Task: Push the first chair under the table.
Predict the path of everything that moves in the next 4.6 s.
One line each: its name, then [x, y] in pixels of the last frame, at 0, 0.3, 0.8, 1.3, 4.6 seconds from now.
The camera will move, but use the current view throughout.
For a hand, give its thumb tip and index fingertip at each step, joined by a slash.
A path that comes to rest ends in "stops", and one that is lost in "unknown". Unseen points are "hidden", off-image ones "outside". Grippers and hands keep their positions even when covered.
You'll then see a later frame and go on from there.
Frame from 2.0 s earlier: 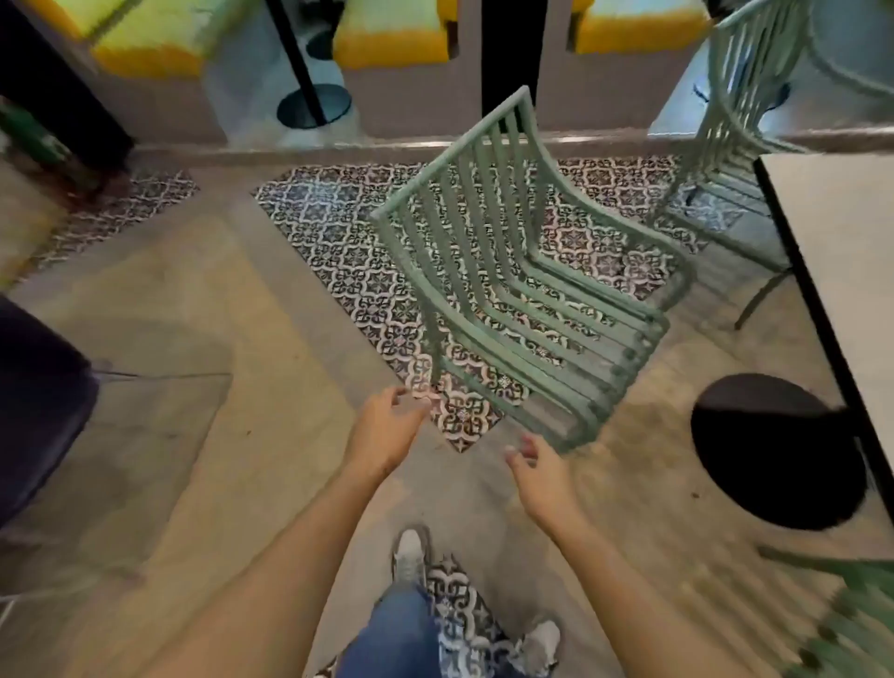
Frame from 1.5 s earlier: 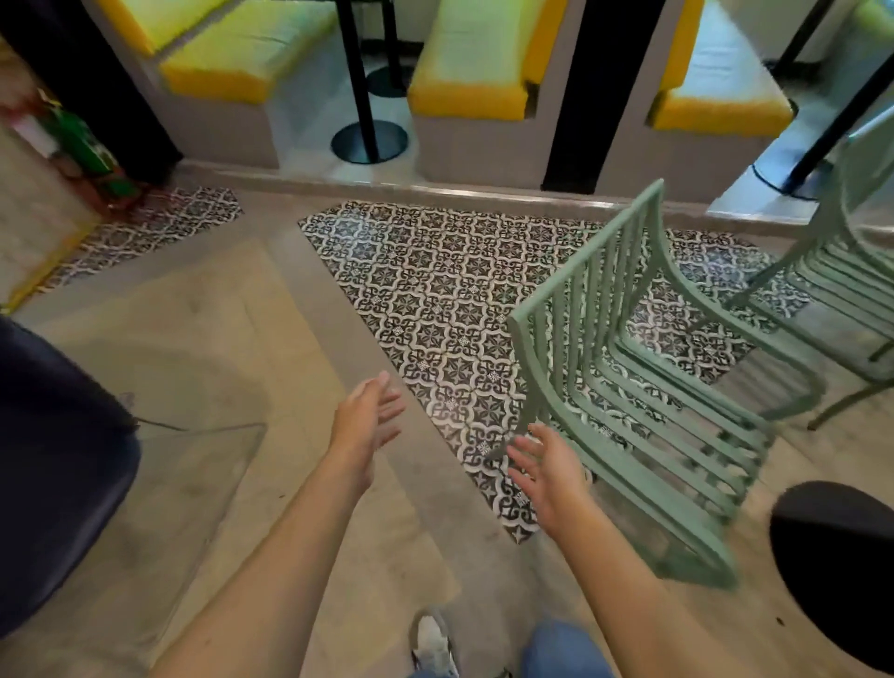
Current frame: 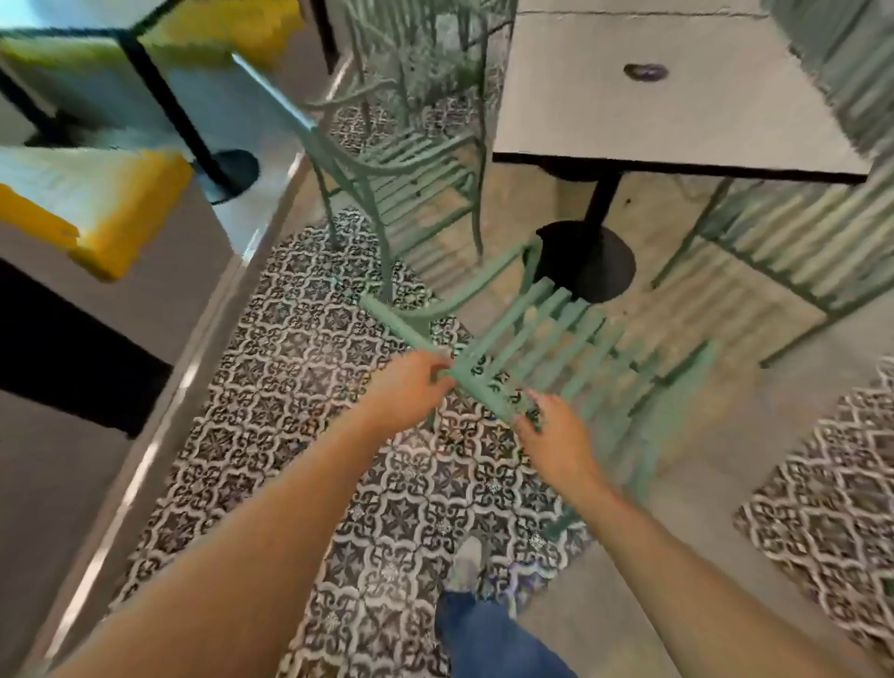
green slatted armchair: [545, 363] [533, 371] [540, 379] [572, 391] [646, 303]
left hand: [451, 375]/[454, 366] [467, 387]/[472, 369] [471, 389]/[470, 381] [573, 439]/[565, 427] [567, 298]/[561, 306]
right hand: [510, 412]/[521, 389] [512, 421]/[518, 405] [519, 425]/[525, 411] [639, 463]/[643, 453] [860, 349]/[853, 356]

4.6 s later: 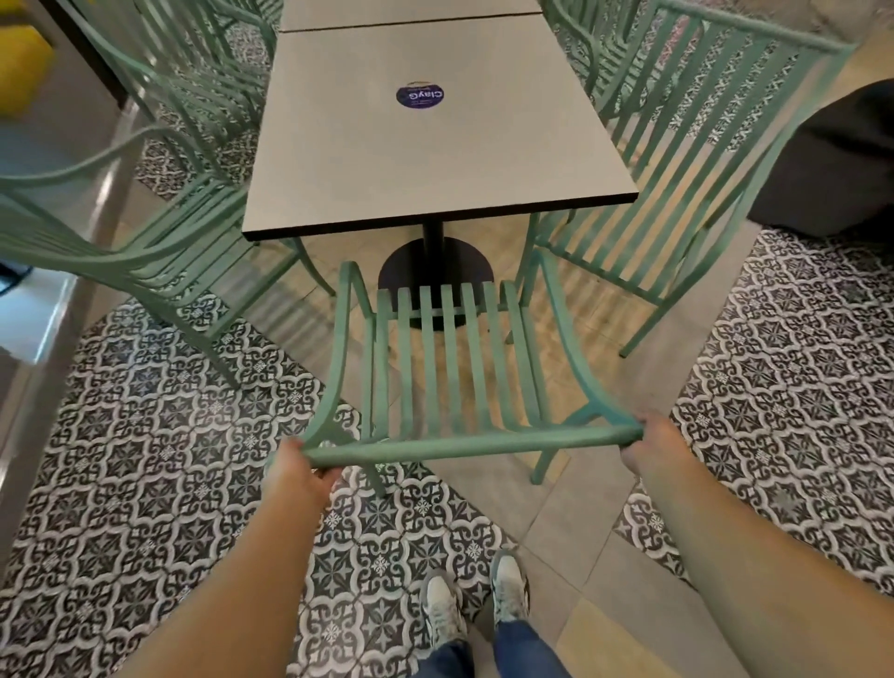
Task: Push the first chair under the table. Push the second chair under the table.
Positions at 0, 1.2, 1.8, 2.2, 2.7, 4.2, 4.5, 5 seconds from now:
green slatted armchair: [447, 377] [442, 291] [441, 275] [442, 273] [752, 31] stops
green slatted armchair: [670, 189] [670, 189] [670, 189] [670, 189] [670, 189] [670, 189] [670, 189] [651, 156]
left hand: [311, 441]/[318, 440] [311, 332]/[315, 344] [325, 308]/[327, 323] [324, 308]/[328, 323] [332, 301]/[299, 307] outside outside [834, 7]/outside
right hand: [636, 411]/[635, 416] [589, 309]/[596, 319] [592, 280]/[602, 289] [596, 280]/[603, 291] [599, 301]/[606, 305] outside outside outside

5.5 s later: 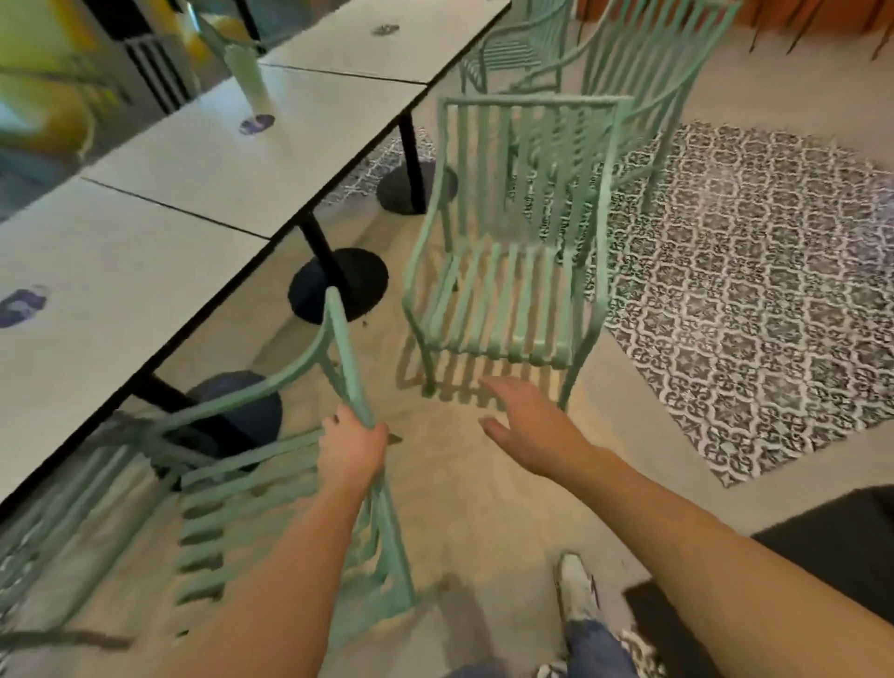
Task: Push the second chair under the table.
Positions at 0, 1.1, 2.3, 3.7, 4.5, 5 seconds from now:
green slatted armchair: [293, 489] [317, 506] [366, 485] hidden [307, 447] [304, 419]
left hand: [382, 424]/[350, 416] [371, 413]/[359, 428] [450, 495]/[433, 497] unknown
right hand: [480, 412]/[480, 370] [354, 366]/[330, 371] [460, 424]/[451, 414] unknown

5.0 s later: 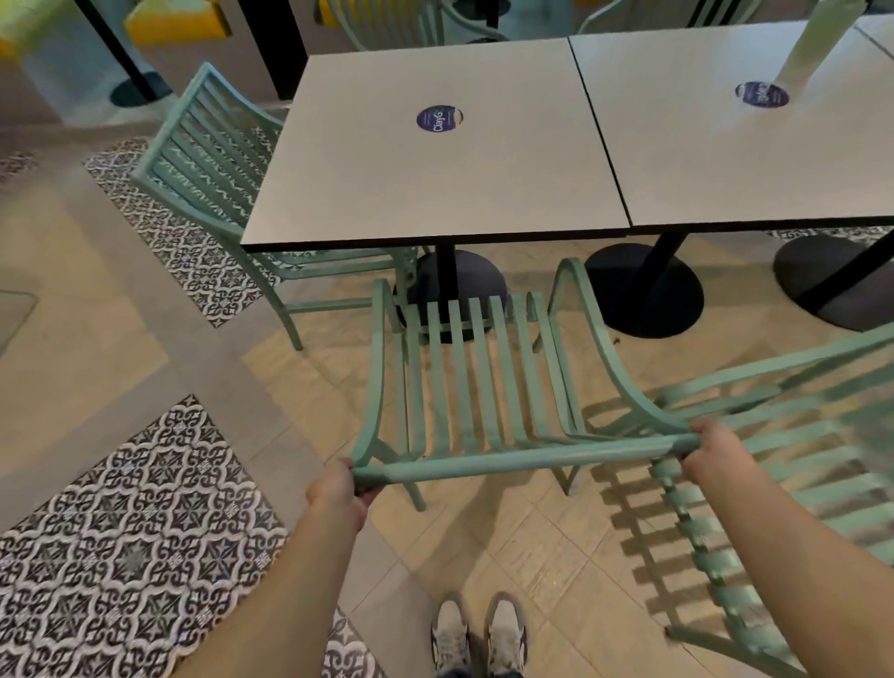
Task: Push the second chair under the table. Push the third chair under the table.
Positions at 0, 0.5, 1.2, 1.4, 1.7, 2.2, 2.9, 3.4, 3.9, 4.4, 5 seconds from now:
green slatted armchair: [482, 391] [498, 380] [503, 368] [501, 367] [502, 368] [500, 366] [501, 365] [502, 362] [516, 347] stops
left hand: [357, 463]/[356, 464] [395, 430]/[391, 436] [397, 406]/[392, 414] [397, 408]/[389, 418] [401, 404]/[394, 413] [399, 404]/[392, 415] [401, 404]/[397, 415] [400, 402]/[388, 416] [577, 378]/[570, 351] outside outside
right hand: [691, 421]/[697, 433] [718, 401]/[722, 413] [715, 382]/[721, 397] [712, 385]/[717, 398] [712, 382]/[716, 392] [712, 380]/[717, 391] [716, 380]/[719, 388] [732, 377]/[731, 389] [772, 452]/[800, 425] outside outside

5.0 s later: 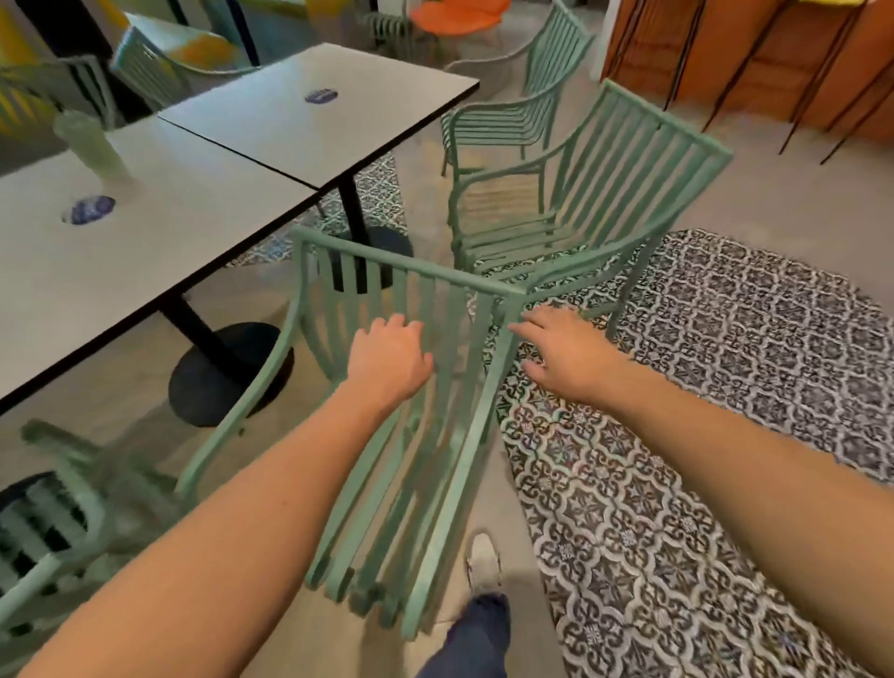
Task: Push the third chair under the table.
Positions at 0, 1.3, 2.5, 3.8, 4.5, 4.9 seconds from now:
green slatted armchair: [384, 419] [385, 405] [387, 403] [469, 439] [476, 457] [477, 479]
left hand: [431, 350]/[411, 331] [414, 250]/[394, 266] [447, 269]/[449, 283] [663, 432]/[697, 469] [652, 437]/[652, 445] [663, 550]/[652, 571]
right hand: [521, 360]/[509, 321] [407, 225]/[373, 225] [416, 251]/[399, 267] [479, 237]/[469, 230] [516, 278]/[522, 274] [563, 312]/[565, 310]

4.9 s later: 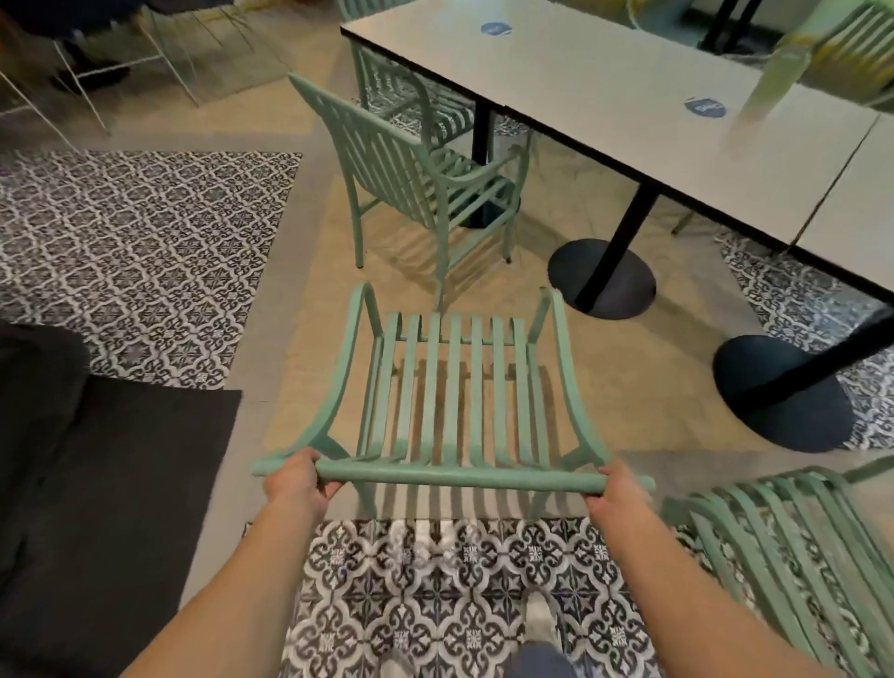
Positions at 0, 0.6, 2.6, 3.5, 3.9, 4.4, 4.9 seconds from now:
green slatted armchair: [450, 408] [427, 376] [515, 256] [584, 215] [600, 214] [600, 207] [602, 202]
left hand: [319, 456]/[313, 456] [292, 375]/[288, 373] [405, 233]/[409, 246] [495, 190]/[495, 199] [508, 189]/[504, 201] [507, 181]/[501, 192] [505, 177]/[500, 188]
right hand: [596, 465]/[604, 477] [534, 473]/[536, 488] [627, 329]/[591, 354] [677, 302]/[678, 326] [695, 297]/[696, 320] [684, 288]/[684, 310] [680, 278]/[681, 300]

